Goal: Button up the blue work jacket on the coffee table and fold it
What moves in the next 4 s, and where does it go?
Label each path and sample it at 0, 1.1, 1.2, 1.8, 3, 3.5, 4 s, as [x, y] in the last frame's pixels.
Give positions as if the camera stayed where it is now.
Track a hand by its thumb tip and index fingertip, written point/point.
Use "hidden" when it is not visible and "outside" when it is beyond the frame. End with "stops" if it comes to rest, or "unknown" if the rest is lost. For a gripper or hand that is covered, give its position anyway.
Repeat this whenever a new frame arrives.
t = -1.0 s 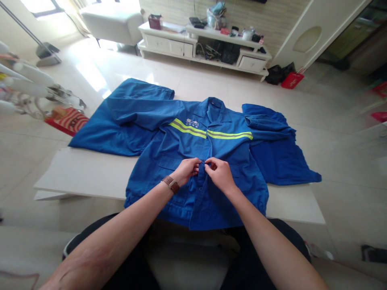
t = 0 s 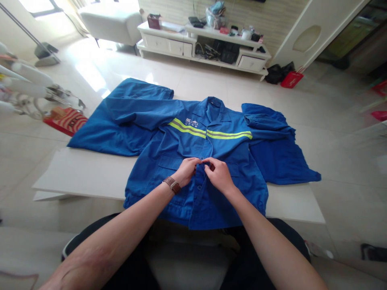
blue work jacket with reflective stripes: [201, 151] [200, 150] [201, 150] [201, 150] [201, 160] stops
left hand: [204, 162]/[200, 165] [202, 161]/[200, 162] [203, 160]/[199, 163] [203, 160]/[199, 162] [198, 199]/[195, 185] [195, 195]/[202, 173] [217, 240]/[234, 216]
right hand: [206, 165]/[200, 162] [207, 167]/[202, 161] [207, 167]/[201, 161] [209, 167]/[200, 159] [213, 186]/[211, 189] [221, 181]/[221, 169] [240, 184]/[239, 170]

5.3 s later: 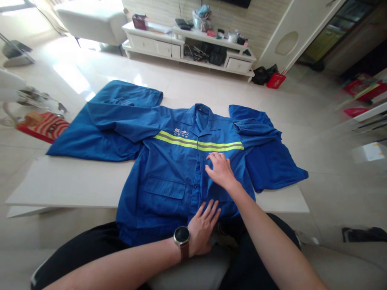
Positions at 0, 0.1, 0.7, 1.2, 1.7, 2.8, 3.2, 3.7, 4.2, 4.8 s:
left hand: [213, 246]/[221, 210] [213, 248]/[222, 213] [195, 180]/[197, 183] [193, 177]/[195, 178] [199, 166]/[197, 163] [199, 164]/[202, 165] [200, 163]/[202, 164] [204, 160]/[200, 161] [203, 160]/[201, 162] [203, 161]/[203, 164]

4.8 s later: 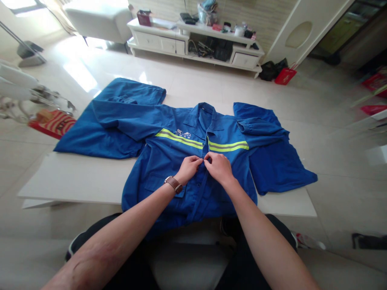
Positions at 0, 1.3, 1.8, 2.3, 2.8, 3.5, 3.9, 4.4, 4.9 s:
right hand: [206, 159]/[204, 160] [207, 162]/[205, 161] [213, 163]/[210, 162] [212, 163]/[209, 163] [209, 161]/[206, 161] stops

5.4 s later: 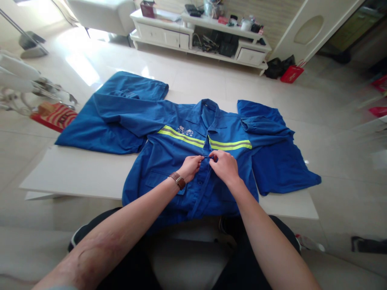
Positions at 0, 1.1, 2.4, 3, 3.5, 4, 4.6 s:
blue work jacket with reflective stripes: [200, 160] [199, 161] [200, 161] [203, 173] [205, 172] [206, 168] [206, 165]
left hand: [207, 157]/[203, 161] [207, 157]/[203, 160] [206, 161]/[204, 163] [213, 185]/[213, 187] [207, 161]/[209, 159] [209, 156]/[209, 158] [210, 151]/[210, 150]
right hand: [213, 159]/[209, 158] [211, 161]/[208, 163] [213, 160]/[210, 157] [215, 158]/[211, 155] [219, 150]/[218, 147] [218, 149]/[215, 148] [214, 149]/[211, 148]

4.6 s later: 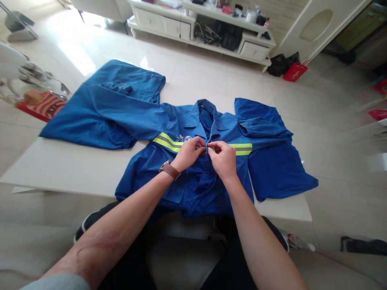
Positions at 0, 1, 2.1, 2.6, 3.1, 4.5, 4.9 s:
left hand: [205, 150]/[205, 148] [201, 149]/[205, 147] [205, 147]/[202, 144] [204, 147]/[200, 142] [205, 147]/[200, 142] [203, 146]/[196, 142] [205, 146]/[197, 142]

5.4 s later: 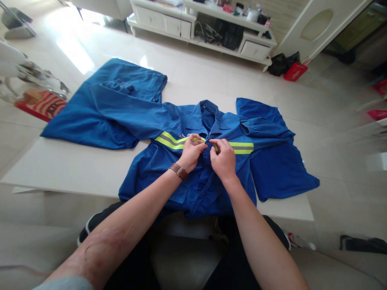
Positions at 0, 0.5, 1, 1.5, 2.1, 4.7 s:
blue work jacket with reflective stripes: [201, 163] [201, 162] [201, 163] [199, 165] [194, 167] [194, 170]
left hand: [208, 146]/[200, 139] [210, 145]/[205, 139] [209, 145]/[204, 140] [198, 157]/[201, 152] [194, 196]/[199, 186] [107, 192]/[109, 185]
right hand: [214, 148]/[208, 142] [215, 147]/[208, 140] [214, 148]/[208, 140] [202, 159]/[201, 149] [211, 159]/[206, 150] unknown

